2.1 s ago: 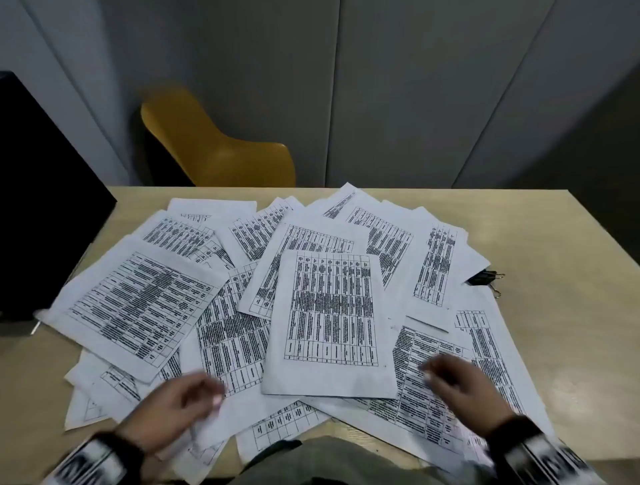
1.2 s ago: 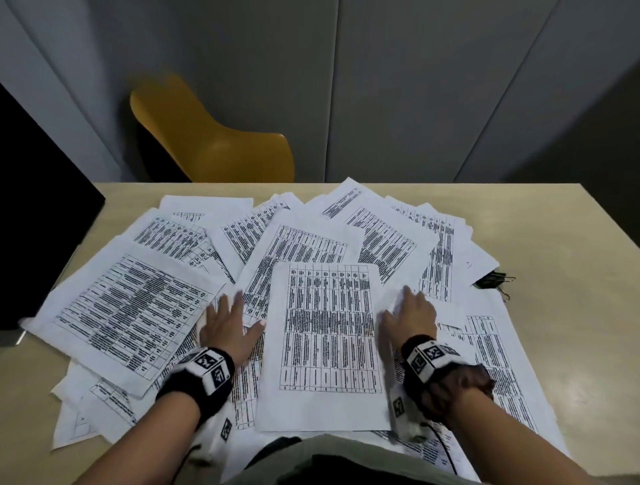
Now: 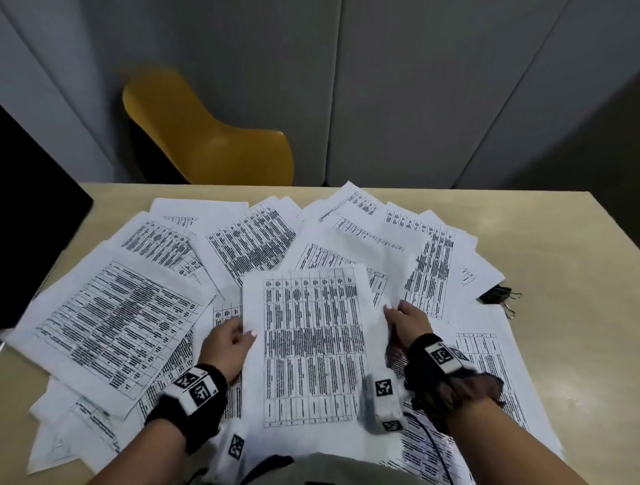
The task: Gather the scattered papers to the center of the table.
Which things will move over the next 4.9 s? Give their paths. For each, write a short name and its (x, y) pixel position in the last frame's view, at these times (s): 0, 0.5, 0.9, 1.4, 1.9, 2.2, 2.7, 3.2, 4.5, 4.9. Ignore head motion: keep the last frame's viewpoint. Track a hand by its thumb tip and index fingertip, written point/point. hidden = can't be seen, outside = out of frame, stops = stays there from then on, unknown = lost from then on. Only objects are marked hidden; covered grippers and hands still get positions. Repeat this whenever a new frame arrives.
stack of printed papers: (312, 355) (318, 336) (329, 347) (325, 345) (322, 355) (310, 358) (313, 357) (295, 353) (296, 352) (318, 364)
printed paper sheet: (117, 327) (117, 327) (184, 308) (230, 307) (232, 314) (233, 318) hidden hidden hidden hidden
printed paper sheet: (428, 268) (428, 268) (428, 268) (428, 268) (428, 268) (428, 268) (428, 268) (428, 268) (404, 308) (404, 305)
printed paper sheet: hidden hidden (125, 387) (148, 354) stops
left hand: (255, 331)/(254, 332) (256, 308)/(240, 293) (263, 352)/(241, 316) (205, 346)/(168, 311) (201, 343)/(194, 304) (228, 355)/(233, 332) (271, 335)/(251, 313) (247, 348)/(240, 334) (245, 346)/(237, 330) (266, 351)/(253, 334)
right hand: (378, 308)/(387, 327) (359, 323)/(365, 329) (370, 339)/(373, 335) (367, 335)/(368, 332) (365, 342)/(364, 335) (357, 351)/(362, 338) (365, 355)/(364, 348) (393, 334)/(390, 323) (412, 358)/(417, 315) (360, 354)/(374, 345)

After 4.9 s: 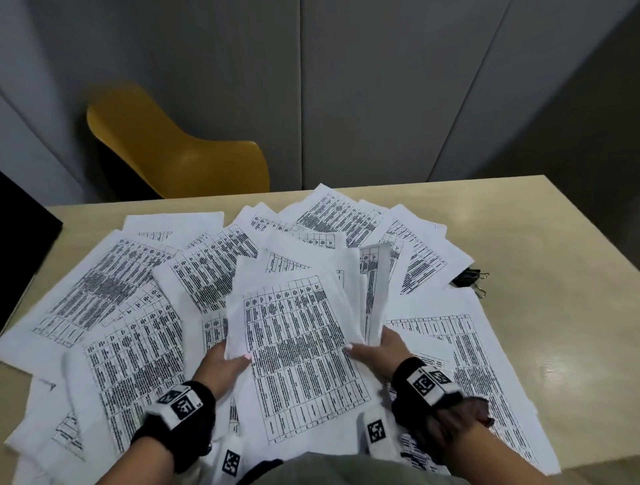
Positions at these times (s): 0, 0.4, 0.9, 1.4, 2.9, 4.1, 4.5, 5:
stack of printed papers: (302, 360) (319, 347) (318, 346) (314, 346) (288, 357) (286, 355) (302, 356) (304, 355)
printed paper sheet: (135, 378) (130, 364) (185, 343) (216, 350) hidden hidden hidden hidden
printed paper sheet: (140, 300) (140, 300) (140, 300) (140, 300) (140, 300) (140, 300) (140, 300) (160, 340)
left hand: (251, 354)/(237, 339) (207, 331)/(173, 311) (229, 329)/(198, 299) (223, 344)/(191, 322) (254, 350)/(234, 337) (247, 346)/(238, 333) (217, 340)/(205, 317) (224, 347)/(181, 318)
right hand: (343, 346)/(356, 337) (361, 341)/(368, 339) (358, 343)/(364, 339) (359, 345)/(364, 342) (375, 327)/(364, 311) (350, 312)/(371, 305) (345, 345)/(350, 343) (343, 348)/(348, 342)

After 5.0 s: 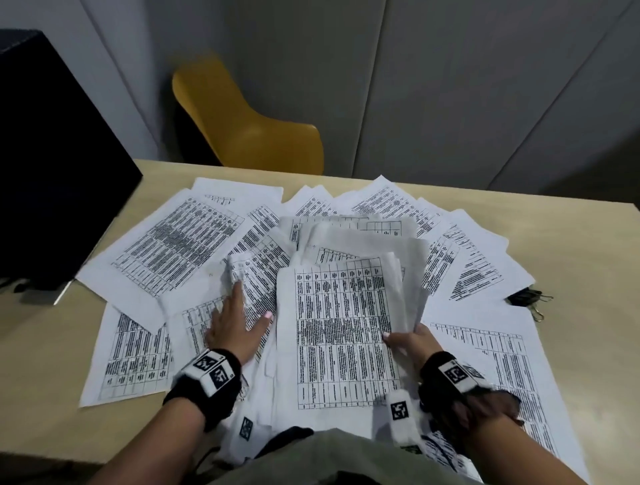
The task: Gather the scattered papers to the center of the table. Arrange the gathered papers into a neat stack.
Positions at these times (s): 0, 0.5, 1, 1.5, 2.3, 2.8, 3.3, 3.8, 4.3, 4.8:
stack of printed papers: (343, 338) (343, 337) (342, 339) (327, 342) (315, 337) (314, 338) (313, 337) (311, 338) (308, 331) (306, 331)
printed paper sheet: (255, 285) (246, 297) (242, 275) (256, 280) (252, 263) hidden hidden hidden hidden hidden
printed paper sheet: hidden hidden hidden (434, 389) (434, 389) (436, 386) (439, 383) (441, 380) (420, 344) (413, 326)
left hand: (271, 313)/(237, 278) (230, 323)/(181, 303) (252, 301)/(244, 308) (292, 328)/(258, 320) (273, 334)/(260, 326) (272, 332)/(256, 326) (275, 330)/(252, 326) (272, 336)/(260, 328) (270, 336)/(264, 331) (269, 334)/(262, 325)
right hand: (383, 339)/(389, 335) (381, 340)/(389, 337) (385, 338)/(382, 334) (352, 343)/(367, 329) (422, 282)/(455, 273) (481, 326)/(530, 325) (475, 334)/(500, 329) (472, 315)/(482, 322) (427, 319)/(448, 309) (412, 317)/(443, 306)

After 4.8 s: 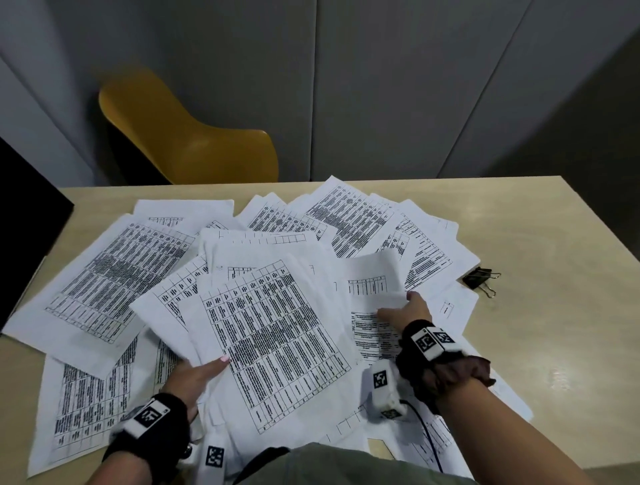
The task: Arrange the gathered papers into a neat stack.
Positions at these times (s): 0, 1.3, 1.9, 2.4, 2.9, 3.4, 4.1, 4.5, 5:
stack of printed papers: (272, 346) (273, 347) (275, 347) (279, 324) (287, 348) (280, 347) (275, 352) stops
printed paper sheet: (375, 325) (352, 290) (369, 315) (387, 302) (375, 317) (363, 324) hidden hidden hidden
bunch of printed sheets: (410, 250) (410, 250) (410, 250) (410, 250) (410, 250) (410, 250) (389, 242) (374, 263) (389, 284)
left hand: (232, 357)/(225, 348) (231, 356)/(224, 347) (234, 354)/(224, 349) (235, 326)/(225, 332) (244, 342)/(220, 337) (250, 340)/(227, 336) (238, 352)/(220, 352) (245, 348)/(227, 346) (242, 354)/(221, 352)
right hand: (377, 314)/(404, 297) (370, 295)/(393, 282) (377, 317)/(377, 301) (401, 274)/(392, 276) (376, 313)/(366, 297) (363, 300)/(357, 296) (371, 283)/(423, 269) (389, 301)/(399, 300) (388, 318)/(410, 310)

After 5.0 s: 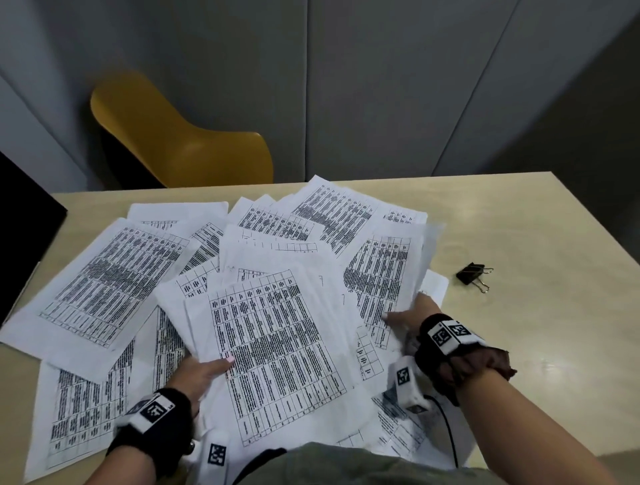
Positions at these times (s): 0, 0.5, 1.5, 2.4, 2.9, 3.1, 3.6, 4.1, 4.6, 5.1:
stack of printed papers: (272, 357) (274, 362) (277, 368) (296, 340) (279, 330) stops
bunch of printed sheets: (380, 280) (403, 276) (355, 265) (298, 334) hidden hidden hidden hidden hidden hidden
bunch of printed sheets: (400, 216) (400, 216) (400, 216) (400, 216) (400, 216) (390, 227) (385, 243) (392, 267) (394, 290) (410, 280)
left hand: (239, 355)/(218, 353) (239, 364)/(218, 354) (244, 366)/(229, 359) (251, 369)/(233, 365) (230, 368)/(230, 361) (230, 371)/(232, 357) (231, 370)/(233, 357) (234, 372)/(234, 362) stops
right hand: (383, 315)/(405, 307) (433, 302)/(425, 293) (370, 298)/(380, 283) (345, 327)/(352, 321) (394, 283)/(435, 275) (381, 278)/(417, 277) (391, 308)/(404, 307) (380, 319)/(402, 304) (402, 340)/(408, 334) (413, 324)/(422, 321)

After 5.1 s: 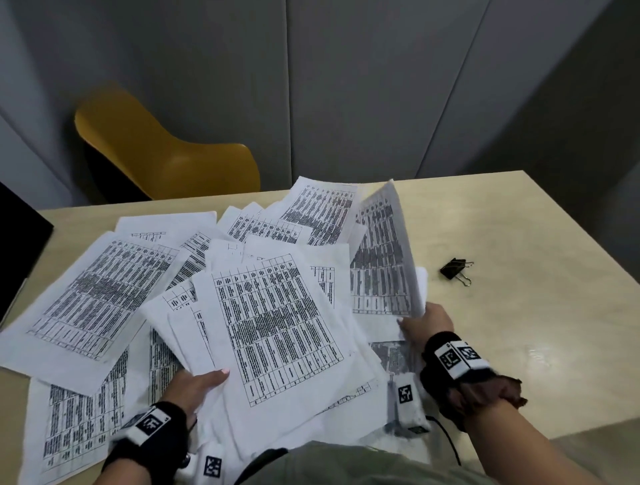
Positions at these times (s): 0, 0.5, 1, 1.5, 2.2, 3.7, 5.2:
stack of printed papers: (275, 335) (276, 336) (273, 336) (274, 343) (274, 344) (294, 321) (326, 312)
bunch of printed sheets: (382, 260) (417, 212) (443, 129) (297, 275) (284, 278) (310, 288) (335, 284)
printed paper sheet: (97, 298) (97, 298) (97, 298) (97, 298) (97, 298) (97, 298) (185, 341)
left hand: (228, 373)/(227, 368) (236, 367)/(221, 369) (239, 368)/(220, 373) (226, 347)/(223, 360) (231, 362)/(223, 364) (244, 344)/(241, 354) (177, 380)/(153, 348)
right hand: (401, 318)/(409, 315) (464, 282)/(462, 279) (460, 234)/(460, 241) (351, 312)/(357, 303) (321, 330)/(345, 321) (352, 334)/(351, 326) (362, 339)/(378, 341)

